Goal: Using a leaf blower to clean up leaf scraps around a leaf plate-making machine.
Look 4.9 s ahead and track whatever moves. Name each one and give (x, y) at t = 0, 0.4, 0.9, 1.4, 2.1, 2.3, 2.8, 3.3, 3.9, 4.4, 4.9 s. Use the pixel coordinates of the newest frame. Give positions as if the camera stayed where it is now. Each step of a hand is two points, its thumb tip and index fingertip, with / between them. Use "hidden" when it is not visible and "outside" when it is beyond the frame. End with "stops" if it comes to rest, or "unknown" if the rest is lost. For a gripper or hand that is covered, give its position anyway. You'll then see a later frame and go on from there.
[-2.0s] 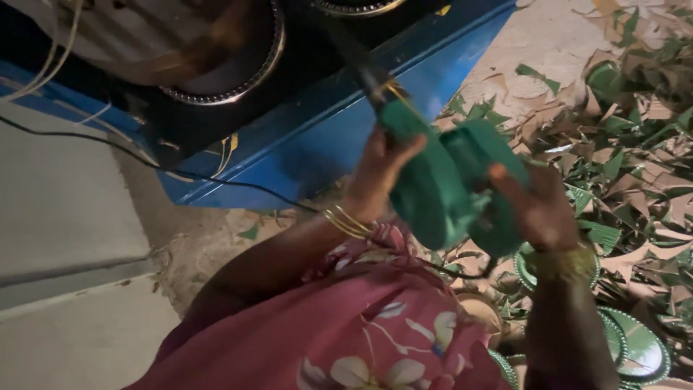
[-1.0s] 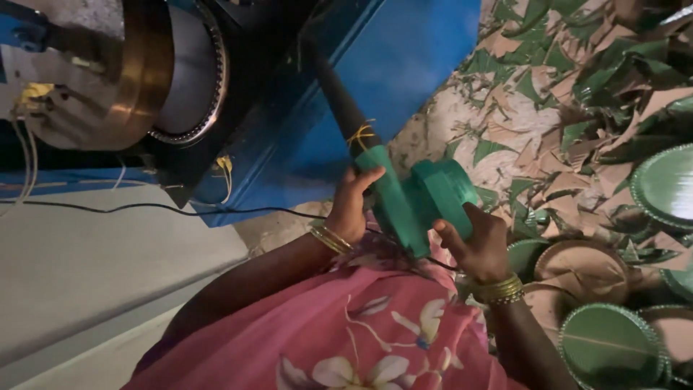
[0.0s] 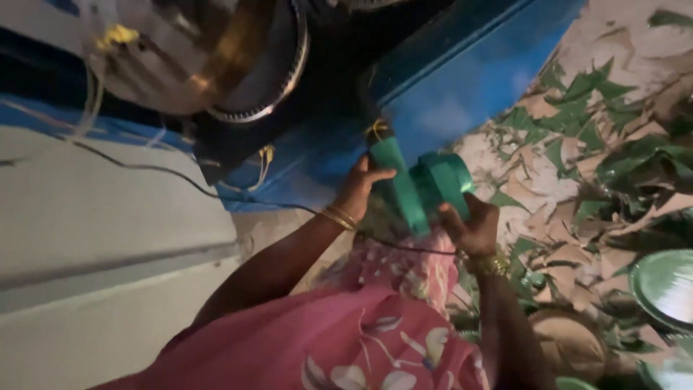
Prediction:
green electric leaf blower with black nozzle: (414, 182) (382, 168) (429, 186) (493, 134) (501, 101) (504, 98) (552, 65) (532, 34) (491, 17) (488, 21) outside
left hand: (391, 172)/(385, 147) (363, 164)/(361, 138) (411, 180)/(412, 155) (481, 89)/(483, 98) (491, 71)/(484, 78) (493, 62)/(483, 74) (534, 27)/(521, 48) outside/(499, 23) outside/(464, 11) outside/(462, 11) outside
right hand: (437, 201)/(441, 205) (417, 194)/(424, 191) (482, 228)/(473, 223) (554, 156)/(544, 171) (553, 140)/(531, 155) (544, 132)/(527, 148) (598, 95)/(571, 116) (597, 44)/(569, 66) (559, 20)/(535, 48) (549, 37)/(538, 40) (527, 34)/(509, 56)

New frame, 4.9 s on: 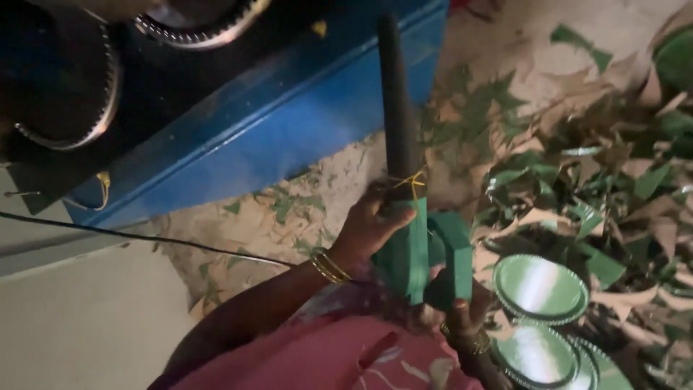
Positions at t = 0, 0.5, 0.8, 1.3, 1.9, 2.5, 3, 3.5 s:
green electric leaf blower with black nozzle: (417, 238) (393, 207) (391, 214) (374, 212) (380, 242) (380, 318) (334, 324) (162, 339)
left hand: (412, 218)/(404, 197) (351, 163)/(351, 175) (351, 153)/(357, 161) (320, 158)/(334, 150) (337, 208)/(348, 199) (360, 290)/(376, 274) (277, 318)/(313, 281) (86, 351)/(140, 268)
right hand: (460, 301)/(442, 287) (428, 263)/(425, 249) (432, 245)/(426, 251) (405, 233)/(408, 251) (420, 293)/(424, 280) (453, 377)/(456, 346) (418, 385)/(419, 356) outside/(264, 389)

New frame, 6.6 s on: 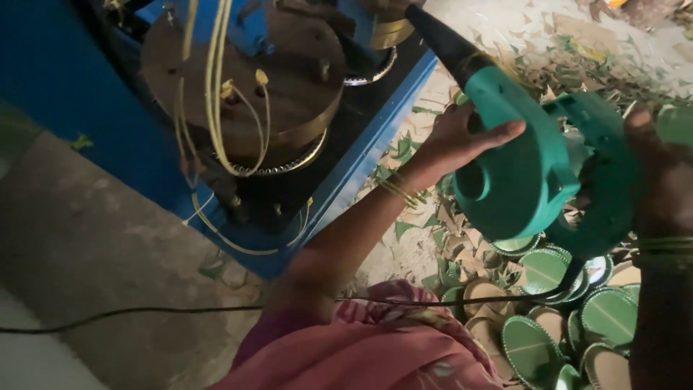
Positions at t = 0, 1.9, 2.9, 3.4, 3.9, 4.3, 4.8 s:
green electric leaf blower with black nozzle: (531, 157) (511, 171) (521, 258) (512, 271) (440, 314) (374, 290) (393, 258)
left hand: (518, 135)/(509, 118) (504, 182)/(471, 132) (526, 299)/(489, 214) (514, 325)/(478, 244) (436, 307)/(427, 291) (367, 278)/(357, 268) (392, 245)/(382, 230)
right hand: (634, 110)/(615, 129) (669, 127)/(623, 148) unknown

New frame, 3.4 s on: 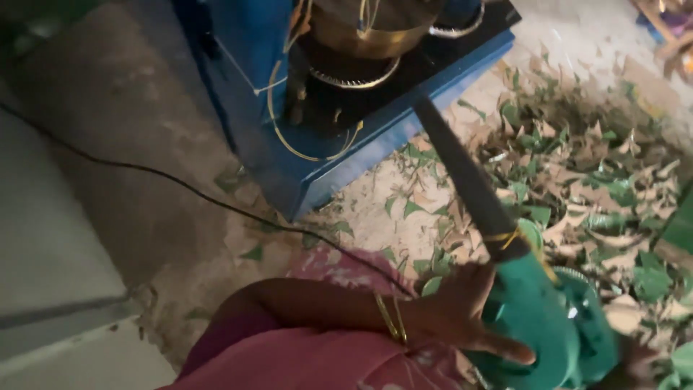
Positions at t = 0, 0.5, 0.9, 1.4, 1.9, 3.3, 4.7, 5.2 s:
green electric leaf blower with black nozzle: (536, 309) (436, 324) (374, 279) (405, 254) (447, 237) (427, 210) (388, 168) (348, 96)
left hand: (522, 365)/(504, 268) (436, 317)/(429, 297) (373, 265)/(365, 251) (410, 241)/(403, 222) (457, 220)/(446, 213) (427, 195)/(419, 187) (390, 132)/(379, 152) (338, 73)/(352, 97)

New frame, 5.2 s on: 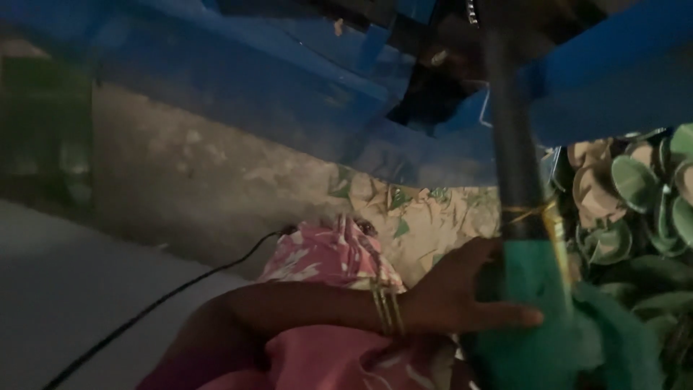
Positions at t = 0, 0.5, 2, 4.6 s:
green electric leaf blower with black nozzle: (547, 309) (518, 288) (493, 207) (494, 300)
left hand: (535, 314)/(511, 256) (508, 255)/(495, 206) (487, 153)/(474, 122) (463, 258)/(473, 253)

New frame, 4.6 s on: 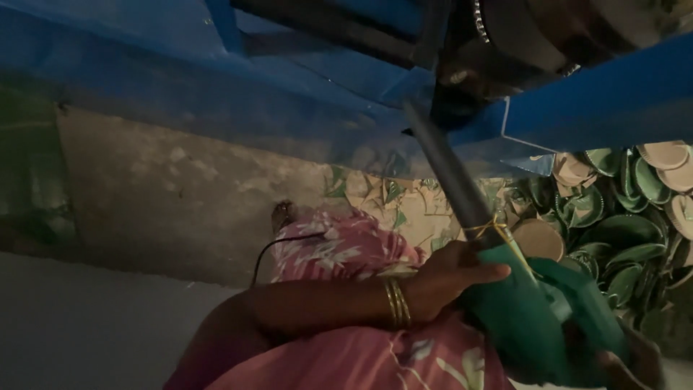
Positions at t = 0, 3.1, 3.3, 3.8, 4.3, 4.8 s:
green electric leaf blower with black nozzle: (525, 303) (439, 210) (445, 140) (431, 118) (413, 121) (406, 133)
left hand: (506, 271)/(511, 262) (379, 148)/(394, 149) (328, 105)/(352, 114) (348, 38)/(362, 59) (324, 51)/(341, 60) (346, 58)/(347, 70)

